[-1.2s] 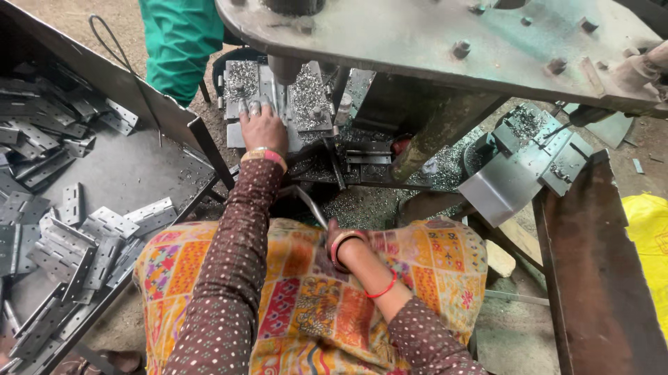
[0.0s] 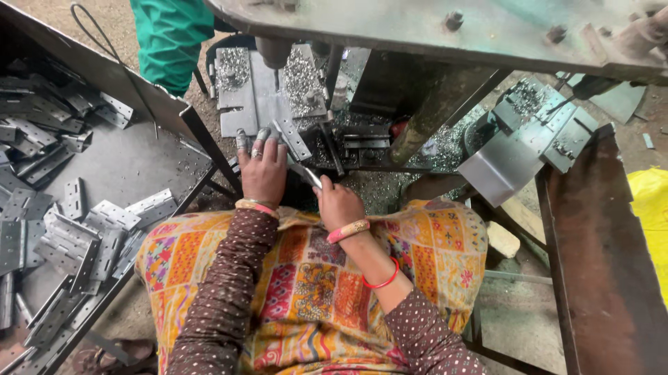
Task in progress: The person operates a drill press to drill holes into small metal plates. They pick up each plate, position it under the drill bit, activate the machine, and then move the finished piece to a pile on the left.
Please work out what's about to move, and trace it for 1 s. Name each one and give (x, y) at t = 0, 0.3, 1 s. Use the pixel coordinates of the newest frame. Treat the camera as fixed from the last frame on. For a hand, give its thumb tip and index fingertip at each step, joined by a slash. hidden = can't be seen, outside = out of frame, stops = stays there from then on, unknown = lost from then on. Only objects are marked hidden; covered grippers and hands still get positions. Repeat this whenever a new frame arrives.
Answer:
perforated metal hinge plate: (291, 140) (250, 99) (265, 110)
left hand: (283, 156)/(281, 148) (269, 108)/(262, 106) (270, 131)/(263, 114)
right hand: (319, 189)/(325, 183) (316, 193)/(324, 187) (321, 206)/(326, 185)

